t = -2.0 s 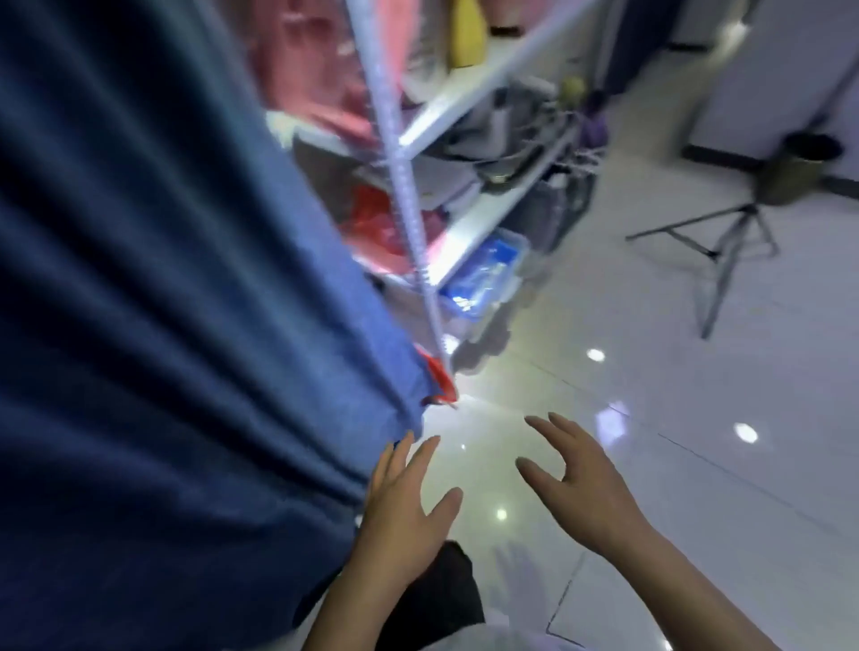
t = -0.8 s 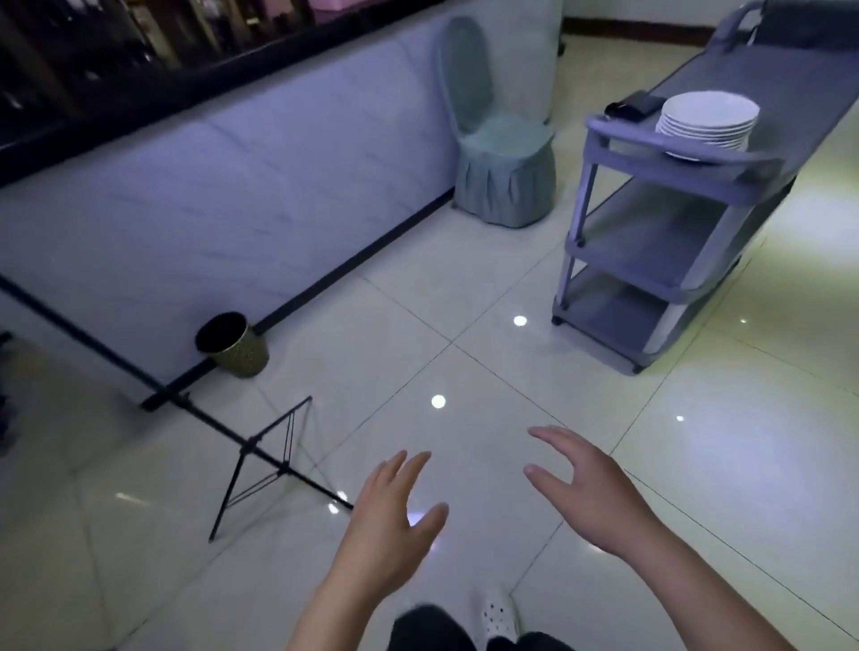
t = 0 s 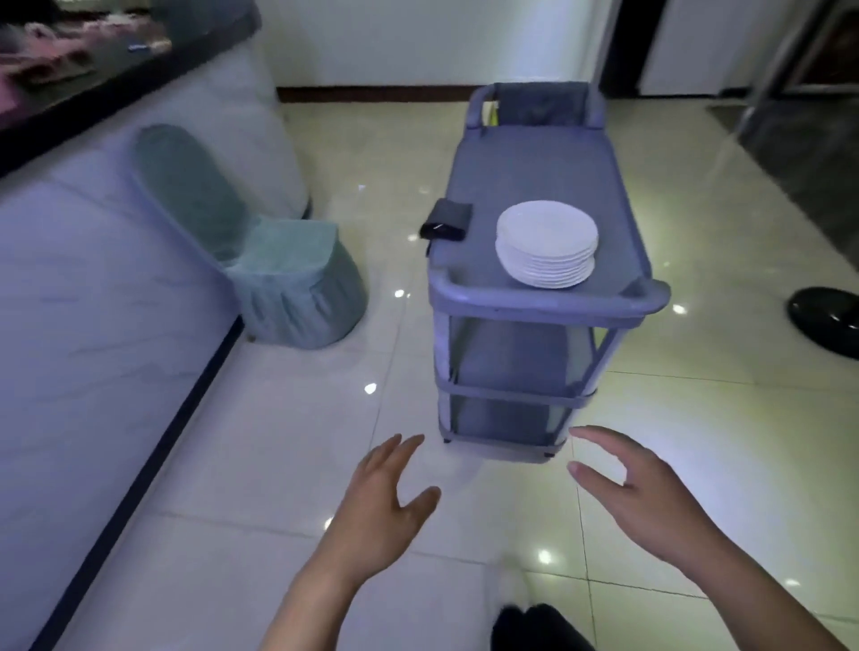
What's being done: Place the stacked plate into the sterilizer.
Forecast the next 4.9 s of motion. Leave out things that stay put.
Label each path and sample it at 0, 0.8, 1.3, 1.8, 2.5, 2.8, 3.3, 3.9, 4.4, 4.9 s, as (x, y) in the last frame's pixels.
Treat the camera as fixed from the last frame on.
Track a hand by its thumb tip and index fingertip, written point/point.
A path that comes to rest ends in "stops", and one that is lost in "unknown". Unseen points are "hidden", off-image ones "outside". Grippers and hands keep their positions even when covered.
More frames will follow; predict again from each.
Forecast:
stack of white plates: (548, 234) (548, 234) (538, 236) (532, 235) (562, 187) (637, 223) (852, 430) outside hidden hidden
left hand: (434, 483)/(419, 426) (495, 223)/(496, 225) (503, 220)/(507, 223) (507, 222)/(502, 223) (529, 174)/(527, 178) (596, 198)/(596, 202) (804, 369)/(813, 375) outside unknown
right hand: (571, 464)/(565, 428) (577, 229)/(581, 240) (571, 238)/(583, 247) (557, 240)/(571, 251) (594, 204)/(602, 206) (681, 249)/(687, 255) outside outside unknown

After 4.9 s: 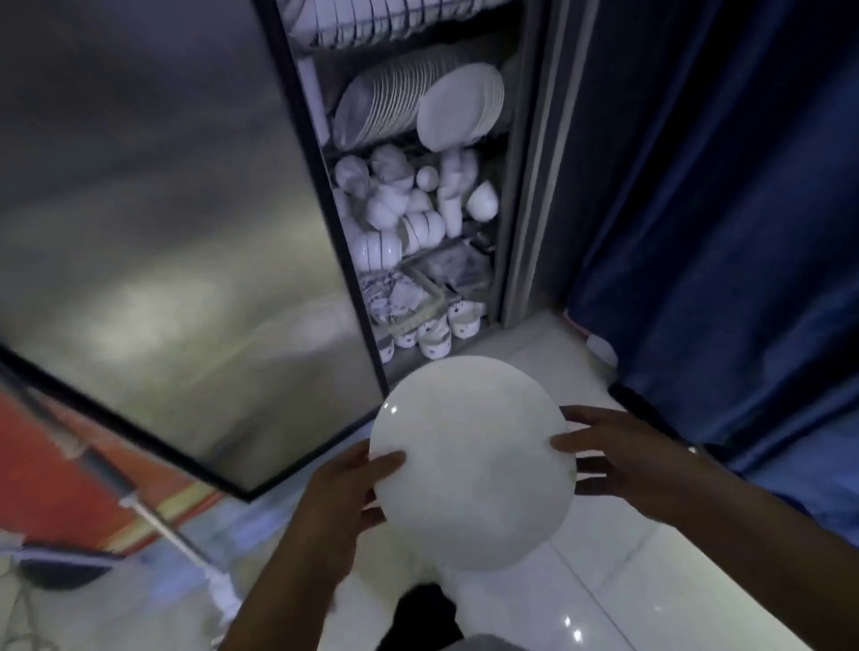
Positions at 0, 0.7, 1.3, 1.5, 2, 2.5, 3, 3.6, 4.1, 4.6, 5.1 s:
stack of white plates: (472, 462) (481, 180) (444, 94) (448, 90) (449, 104) (437, 115) (437, 112) (437, 95) hidden hidden hidden
left hand: (404, 461)/(403, 443) (444, 205)/(441, 200) (420, 116)/(416, 108) (427, 115)/(423, 107) (427, 127)/(412, 117) (417, 132)/(393, 135) (424, 138)/(406, 141) (468, 104)/(457, 93) (633, 150)/(648, 138) (846, 362)/outside outside
right hand: (551, 445)/(541, 416) (521, 184)/(521, 175) (473, 95)/(478, 85) (471, 85)/(481, 77) (473, 99)/(485, 96) (453, 134)/(456, 108) (451, 133)/(455, 112) (484, 123)/(494, 106) (663, 176)/(697, 178) outside outside

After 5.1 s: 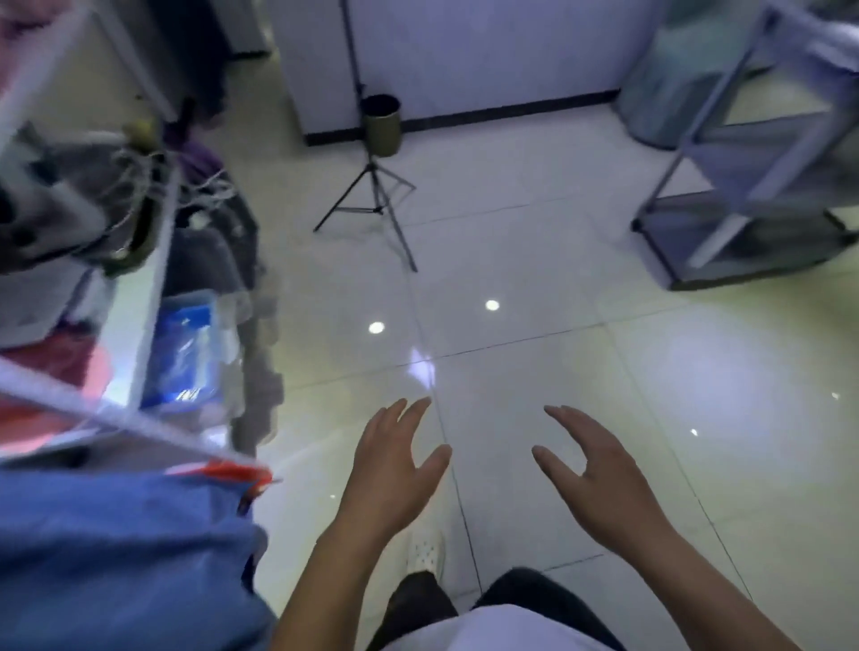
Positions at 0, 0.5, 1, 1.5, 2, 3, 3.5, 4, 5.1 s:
stack of white plates: hidden (852, 41) (852, 41) (852, 41) (852, 41) (845, 49) outside (831, 96) outside
left hand: (446, 440)/(424, 390) (609, 263)/(608, 239) (682, 141)/(684, 130) (808, 18)/(815, 12) outside (826, 35)/(834, 38) outside outside outside
right hand: (537, 448)/(545, 404) (689, 275)/(697, 270) (747, 138)/(749, 139) outside outside outside outside (800, 109)/(821, 117) outside

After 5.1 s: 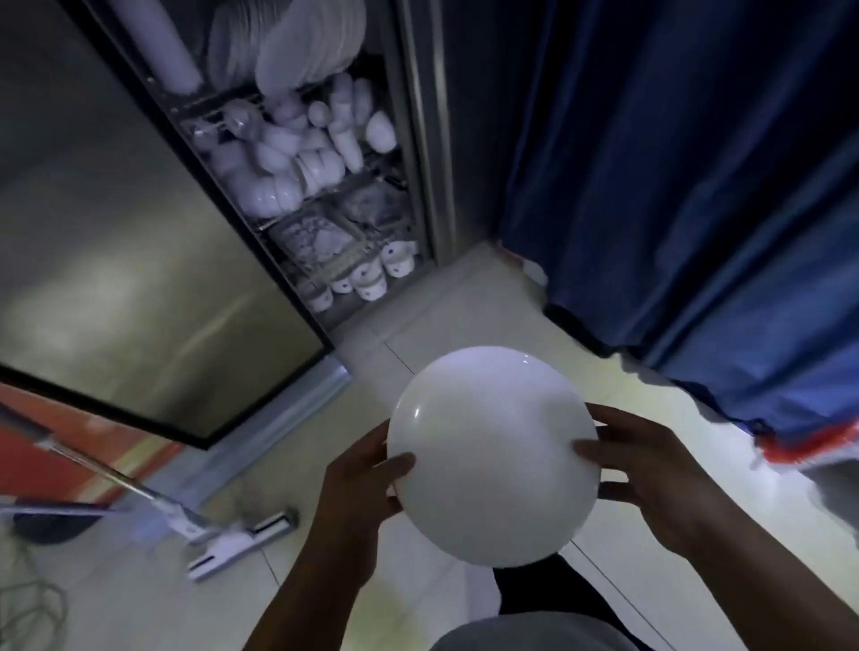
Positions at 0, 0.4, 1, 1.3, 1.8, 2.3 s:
stack of white plates: (493, 455) (346, 223) (280, 106) (271, 62) (283, 40) (278, 50)
left hand: (413, 461)/(416, 417) (298, 232)/(291, 218) (253, 120)/(243, 111) (255, 78)/(239, 68) (274, 51)/(260, 52) (264, 59)/(244, 66)
right hand: (576, 452)/(560, 410) (399, 200)/(387, 180) (311, 74)/(309, 58) (303, 38)/(292, 13) (301, 11)/outside (288, 22)/outside

